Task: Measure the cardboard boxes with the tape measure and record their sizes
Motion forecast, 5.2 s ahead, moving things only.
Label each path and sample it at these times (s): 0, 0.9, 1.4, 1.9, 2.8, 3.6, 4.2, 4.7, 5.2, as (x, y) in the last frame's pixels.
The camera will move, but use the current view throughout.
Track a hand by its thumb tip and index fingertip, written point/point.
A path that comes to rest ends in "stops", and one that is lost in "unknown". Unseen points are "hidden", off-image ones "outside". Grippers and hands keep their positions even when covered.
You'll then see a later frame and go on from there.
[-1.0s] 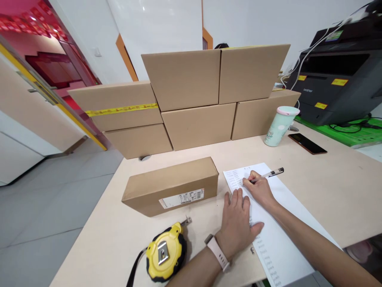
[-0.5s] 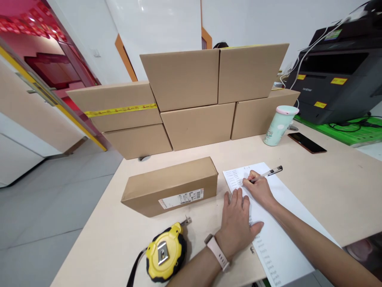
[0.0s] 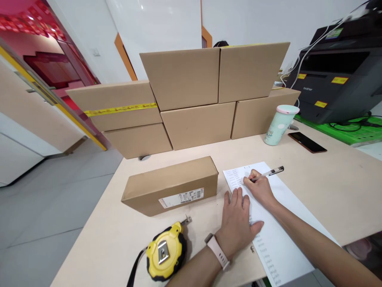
small flat cardboard box with shipping label: (171, 186) (171, 186) (171, 186) (171, 186) (178, 191) (183, 219) (187, 247) stops
yellow and black tape measure: (166, 252) (166, 252) (166, 252) (166, 252) (169, 256) outside outside (93, 274) (101, 258)
black and clear pen: (267, 175) (267, 173) (267, 173) (253, 185) (250, 186) stops
left hand: (266, 222)/(248, 197) (265, 223)/(248, 197) (265, 223)/(248, 197) (267, 224)/(249, 198) outside/(166, 239) outside/(149, 286) outside/(97, 267) (80, 265)/(108, 260) (87, 246)/(107, 250)
right hand: (245, 178)/(252, 182) (246, 178)/(253, 182) (246, 178)/(254, 182) (253, 174)/(245, 170) (186, 196)/(180, 166) unknown

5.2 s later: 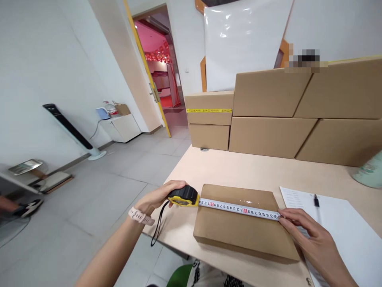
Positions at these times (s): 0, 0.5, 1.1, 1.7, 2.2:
left hand: (187, 183)/(189, 193) (185, 188)/(191, 198) (184, 188)/(189, 198) (183, 189)/(189, 198) (184, 193)/(193, 199)

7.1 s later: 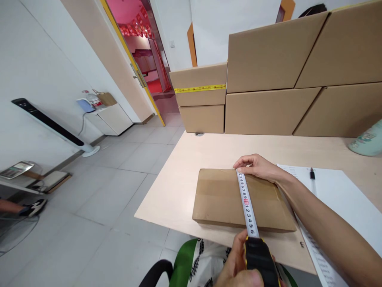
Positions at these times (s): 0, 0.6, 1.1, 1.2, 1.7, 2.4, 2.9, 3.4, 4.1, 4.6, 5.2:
small flat cardboard box with shipping label: (241, 199) (241, 199) (241, 199) (241, 199) (241, 199) (240, 199) (242, 176) (240, 167) stops
yellow and black tape measure: (261, 261) (261, 261) (261, 261) (261, 261) (257, 261) (183, 254) (176, 194) (199, 209) (234, 232) (234, 218) (235, 216)
left hand: (263, 283)/(259, 233) (262, 284)/(259, 232) (261, 283)/(259, 232) (261, 283)/(259, 232) (255, 280)/(259, 233) (167, 266)/(182, 219) (159, 190)/(178, 169) unknown
right hand: (236, 171)/(234, 170) (236, 171)/(234, 170) (236, 171)/(235, 170) (236, 171)/(234, 170) (237, 169)/(234, 168) (298, 244)/(287, 217) (283, 193)/(286, 176) (293, 152)/(279, 146) (246, 146)/(236, 147) (247, 146)/(238, 151) (249, 148)/(238, 153)

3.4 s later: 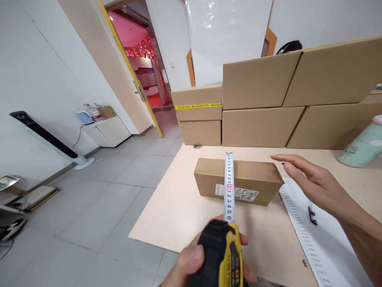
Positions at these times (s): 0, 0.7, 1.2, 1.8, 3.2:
yellow and black tape measure: (199, 225) (234, 250) (234, 234) (235, 232) (236, 231)
right hand: (285, 166)/(273, 160) (243, 160)/(233, 161) (244, 160)/(235, 165) stops

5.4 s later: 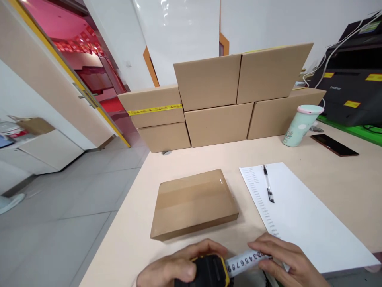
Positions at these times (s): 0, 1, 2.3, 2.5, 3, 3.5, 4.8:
yellow and black tape measure: (206, 272) (195, 266) (195, 253) (194, 255) (190, 253) stops
black and clear pen: (268, 183) (268, 183) (268, 183) (268, 183) (268, 184) (287, 160) (288, 173)
left hand: (194, 284)/(225, 254) outside/(207, 250) (190, 268)/(187, 235) (191, 269)/(186, 232) outside/(252, 286) (273, 212)/(270, 195) (277, 215)/(265, 192)
right hand: (260, 264)/(248, 249) (235, 250)/(230, 243) (240, 253)/(231, 237) (269, 215)/(268, 208) (266, 180)/(277, 183) (277, 163)/(270, 159) (260, 178)/(268, 182)

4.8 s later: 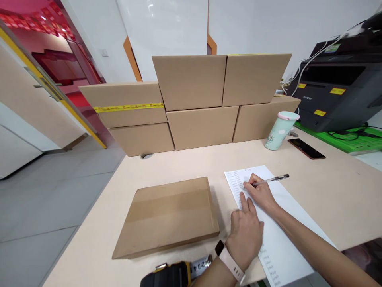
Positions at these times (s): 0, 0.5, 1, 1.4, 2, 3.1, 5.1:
black and clear pen: (271, 179) (269, 180) (268, 179) (269, 180) (269, 179) (269, 179) (255, 191)
left hand: (261, 223)/(250, 199) (261, 222)/(249, 199) (261, 221)/(250, 198) (260, 222)/(249, 199) (260, 222)/(249, 198) (260, 222)/(249, 198) outside/(274, 263)
right hand: (245, 183)/(252, 187) (244, 184)/(251, 188) (245, 184)/(252, 188) (245, 184)/(252, 187) (246, 184)/(253, 187) (246, 184)/(254, 187) (263, 177)/(250, 172)

